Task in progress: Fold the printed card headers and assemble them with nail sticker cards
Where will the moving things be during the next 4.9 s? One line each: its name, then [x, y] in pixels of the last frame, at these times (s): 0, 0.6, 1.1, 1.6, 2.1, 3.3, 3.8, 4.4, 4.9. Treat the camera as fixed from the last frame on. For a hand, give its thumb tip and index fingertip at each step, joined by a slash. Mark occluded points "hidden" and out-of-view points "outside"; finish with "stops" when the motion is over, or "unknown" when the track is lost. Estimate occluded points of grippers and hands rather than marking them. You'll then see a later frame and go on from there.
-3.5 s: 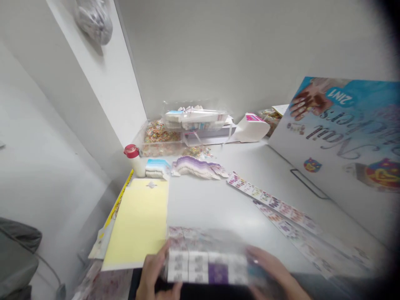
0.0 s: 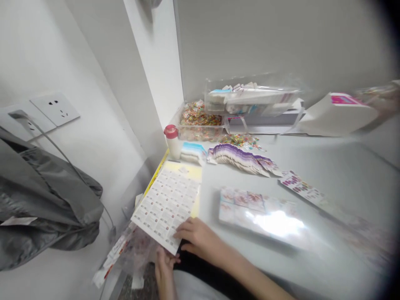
sheet of white printed labels: [166, 208] [167, 206] [169, 207] [170, 204] hidden [170, 195] stops
small white adhesive label: hidden hidden [174, 238] [176, 225] [187, 221] [261, 206] [259, 202] [256, 201] [256, 204]
right hand: [181, 249]/[174, 241] [178, 248]/[171, 243] [178, 247]/[175, 248] [182, 222]/[180, 227] [197, 225]/[194, 226] [273, 212]/[265, 209] [271, 205]/[265, 203] [269, 205]/[259, 202] [267, 205]/[255, 202]

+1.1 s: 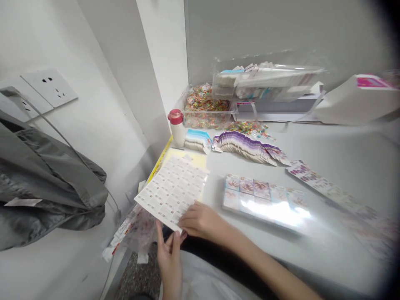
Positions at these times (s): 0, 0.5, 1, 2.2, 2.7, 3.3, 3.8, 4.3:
sheet of white printed labels: [172, 193] [173, 190] hidden [174, 182] stops
small white adhesive label: [178, 222] [181, 210] [192, 206] [269, 193] [267, 190] [262, 189] stops
left hand: [177, 228]/[156, 222] [177, 228]/[164, 217] unknown
right hand: [182, 230]/[179, 231] [186, 208]/[184, 212] [203, 210]/[199, 211] [282, 199]/[273, 196] [279, 192]/[273, 190] [277, 192]/[266, 189] [273, 193]/[261, 189] [279, 195]/[269, 191]

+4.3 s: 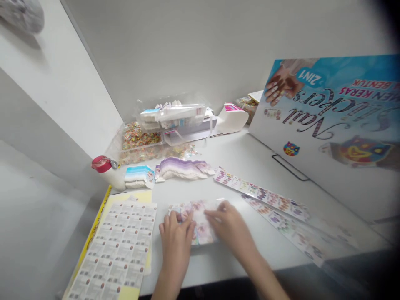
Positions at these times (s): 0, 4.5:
left hand: [190, 224]/[194, 214] [242, 253]/[252, 250]
right hand: [211, 216]/[206, 214] [242, 193]/[240, 185]

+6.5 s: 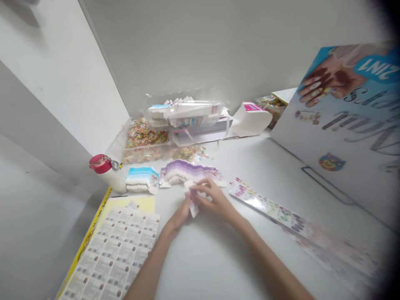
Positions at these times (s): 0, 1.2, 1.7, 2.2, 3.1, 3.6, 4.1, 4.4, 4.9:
small purple printed card carton: [193, 200] [204, 209] [203, 209] [198, 208] [180, 198] [174, 197] [170, 200] stops
small purple printed card carton: hidden hidden hidden hidden [220, 178] [218, 168] [193, 192] [194, 200] [201, 204]
left hand: [189, 194]/[204, 197] [206, 203]/[205, 201] [207, 209]/[199, 200] [202, 203]/[198, 198] [182, 190]/[181, 188] [185, 191]/[188, 189] [189, 190]/[193, 186] [197, 199]/[198, 192] [203, 201]/[203, 203]
right hand: [196, 196]/[190, 192] [208, 191]/[206, 198] [204, 201]/[196, 190] [199, 195]/[199, 196] [221, 187]/[213, 176] [228, 175]/[223, 170] [199, 194]/[198, 187] [196, 194]/[190, 191] [208, 188]/[207, 200]

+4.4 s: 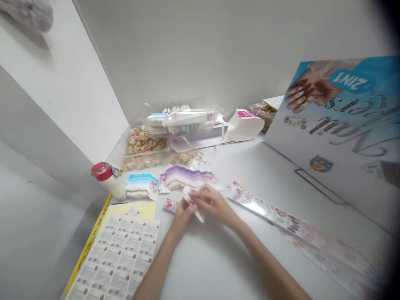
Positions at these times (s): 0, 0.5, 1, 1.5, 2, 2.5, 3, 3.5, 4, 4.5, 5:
small purple printed card carton: [194, 204] [200, 208] [203, 212] [198, 214] [197, 212] [188, 212] [188, 211] hidden hidden hidden hidden
small purple printed card carton: hidden hidden hidden hidden hidden [216, 188] [188, 193] [189, 202] [199, 206] [202, 211] [203, 211]
left hand: [196, 204]/[197, 196] [202, 205]/[203, 207] [206, 211]/[201, 202] [203, 208]/[198, 202] [197, 203]/[195, 200] [192, 202]/[192, 195] [187, 199]/[192, 199] [194, 200]/[195, 197] [202, 206]/[202, 201] [203, 209]/[201, 201] [204, 209]/[203, 202]
right hand: [195, 198]/[190, 196] [206, 192]/[206, 204] [204, 207]/[198, 196] [198, 200]/[200, 202] [202, 195]/[200, 204] [218, 192]/[213, 191] [201, 195]/[202, 191] [195, 198]/[189, 194] [206, 189]/[205, 200] [205, 203]/[203, 198] [204, 196]/[204, 201]

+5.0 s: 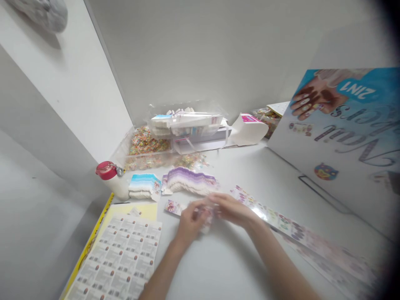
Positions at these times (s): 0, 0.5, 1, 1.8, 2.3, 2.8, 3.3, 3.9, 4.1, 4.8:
small purple printed card carton: [207, 214] [202, 216] [203, 217] [203, 217] [203, 224] [204, 229] stops
small purple printed card carton: hidden hidden hidden hidden [217, 192] [194, 197] [195, 206] [203, 206] [206, 206] [200, 211]
left hand: [207, 212]/[207, 205] [205, 212]/[200, 203] [204, 210]/[200, 202] [201, 209]/[198, 206] [208, 214]/[209, 206] [191, 199]/[196, 197] unknown
right hand: [208, 198]/[208, 204] [202, 204]/[204, 205] [204, 205]/[203, 208] [206, 202]/[198, 206] [218, 195]/[214, 191] [200, 199]/[203, 190] [199, 202]/[192, 195] [208, 195]/[203, 198] [208, 205]/[200, 191] [201, 204]/[204, 206]

